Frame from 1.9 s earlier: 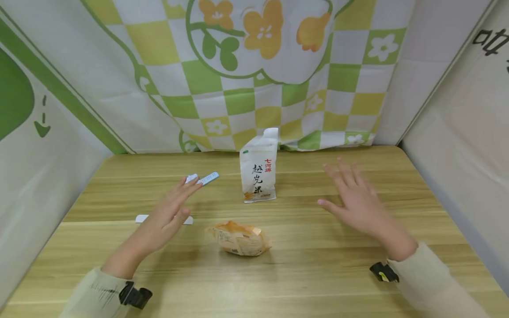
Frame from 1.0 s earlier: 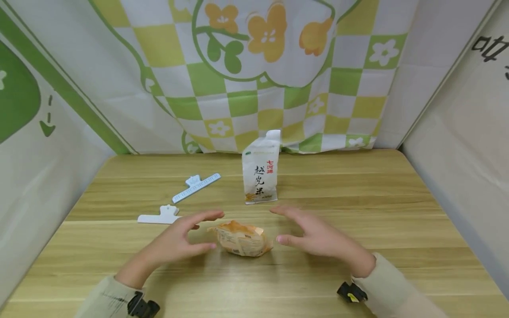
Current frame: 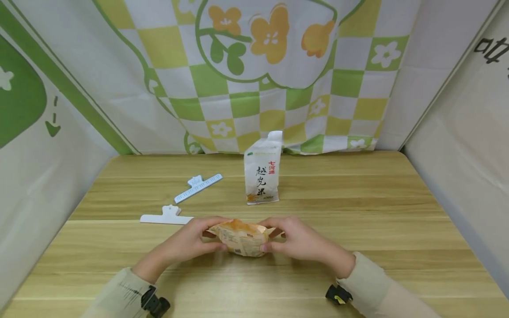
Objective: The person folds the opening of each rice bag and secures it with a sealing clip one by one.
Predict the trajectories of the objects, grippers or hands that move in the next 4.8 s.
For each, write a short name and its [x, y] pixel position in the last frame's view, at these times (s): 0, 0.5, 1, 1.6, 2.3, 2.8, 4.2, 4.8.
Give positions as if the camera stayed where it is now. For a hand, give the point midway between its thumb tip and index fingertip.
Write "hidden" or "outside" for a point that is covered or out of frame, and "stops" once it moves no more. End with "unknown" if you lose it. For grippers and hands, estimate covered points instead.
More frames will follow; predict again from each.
orange rice bag: [245, 239] [249, 239] [266, 237] [283, 227] stops
left hand: [226, 233] [231, 234] [247, 234] [263, 230] [259, 212] stops
right hand: [251, 236] [257, 235] [274, 235] [292, 223] [297, 215] [288, 194] [267, 204] [268, 205]

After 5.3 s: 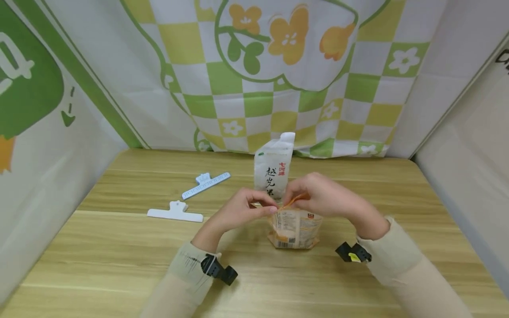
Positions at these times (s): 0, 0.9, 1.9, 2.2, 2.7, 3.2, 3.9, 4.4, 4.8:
left hand: [269, 210] [274, 211] [280, 208] [280, 208] [273, 213] [274, 213] [268, 216] stops

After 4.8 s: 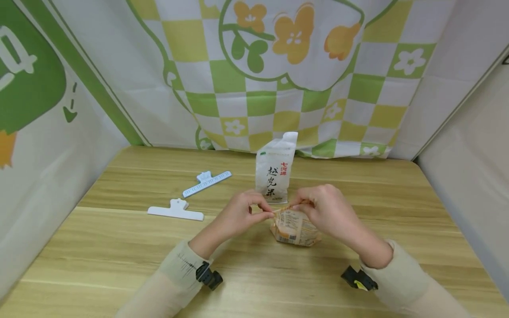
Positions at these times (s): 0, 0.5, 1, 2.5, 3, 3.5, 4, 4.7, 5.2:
white sealing clip: [176, 211] [176, 211] [176, 211] [180, 211] [183, 216] [193, 213] [211, 213] [236, 219] [243, 225]
left hand: [266, 214] [255, 213] [200, 200] [176, 204] [183, 207] [188, 209] [208, 210] [227, 216] [233, 222]

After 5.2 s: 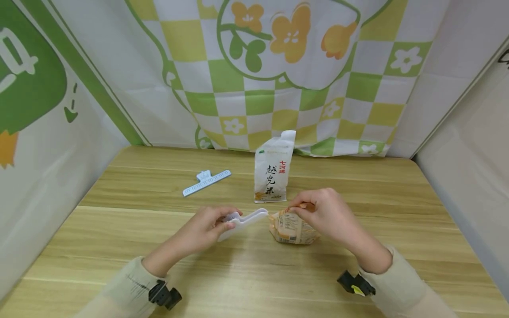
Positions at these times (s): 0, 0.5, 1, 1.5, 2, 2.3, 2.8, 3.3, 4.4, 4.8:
white sealing clip: [241, 222] [245, 222] [252, 221] [257, 220] [262, 218] [262, 218] [263, 218] [269, 217] [277, 216] [278, 214]
left hand: [232, 220] [236, 222] [243, 221] [248, 219] [253, 217] [254, 217] [255, 217] [260, 217] [266, 215] [267, 214]
right hand: [282, 210] [283, 209] [283, 210] [283, 210] [282, 210] [284, 207] [295, 208] [294, 213] stops

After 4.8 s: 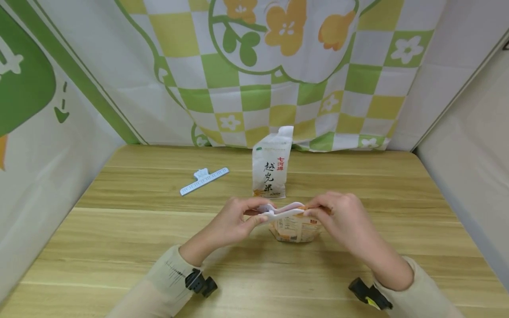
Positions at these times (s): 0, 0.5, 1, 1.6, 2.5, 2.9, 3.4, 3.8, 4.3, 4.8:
orange rice bag: [296, 225] [298, 225] [299, 227] [299, 227] [300, 226] [300, 225] [300, 221] [302, 222] [302, 222] [308, 219]
white sealing clip: [277, 213] [279, 214] [283, 213] [291, 211] [293, 209] [295, 208] [295, 201] [294, 203] [294, 203] [299, 200]
left hand: [266, 213] [268, 215] [272, 213] [279, 211] [271, 218] [270, 218] [272, 213] [271, 217] [273, 218] [278, 216]
right hand: [296, 211] [307, 212] [305, 214] [306, 215] [297, 208] [301, 208] [305, 207] [310, 217] [309, 221] [314, 217]

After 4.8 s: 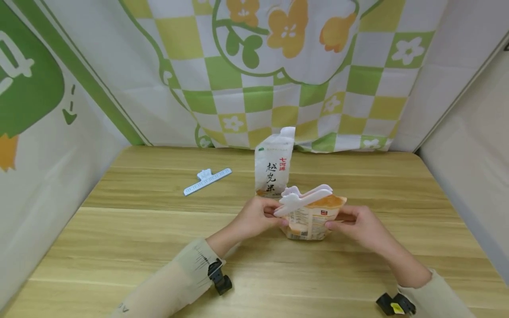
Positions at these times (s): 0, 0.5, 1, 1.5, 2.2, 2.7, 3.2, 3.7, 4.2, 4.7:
orange rice bag: [310, 219] [320, 213] [329, 210] [338, 203] [347, 196] [352, 189] [353, 184] [352, 178] stops
white sealing clip: [301, 200] [312, 194] [321, 191] [331, 185] [340, 176] [345, 170] [348, 165] stops
left hand: [280, 216] [290, 211] [298, 208] [307, 203] [315, 195] [319, 189] [322, 184] [322, 181] [322, 181] [318, 184]
right hand: [316, 217] [326, 212] [335, 207] [344, 203] [352, 195] [355, 190] [358, 184] stops

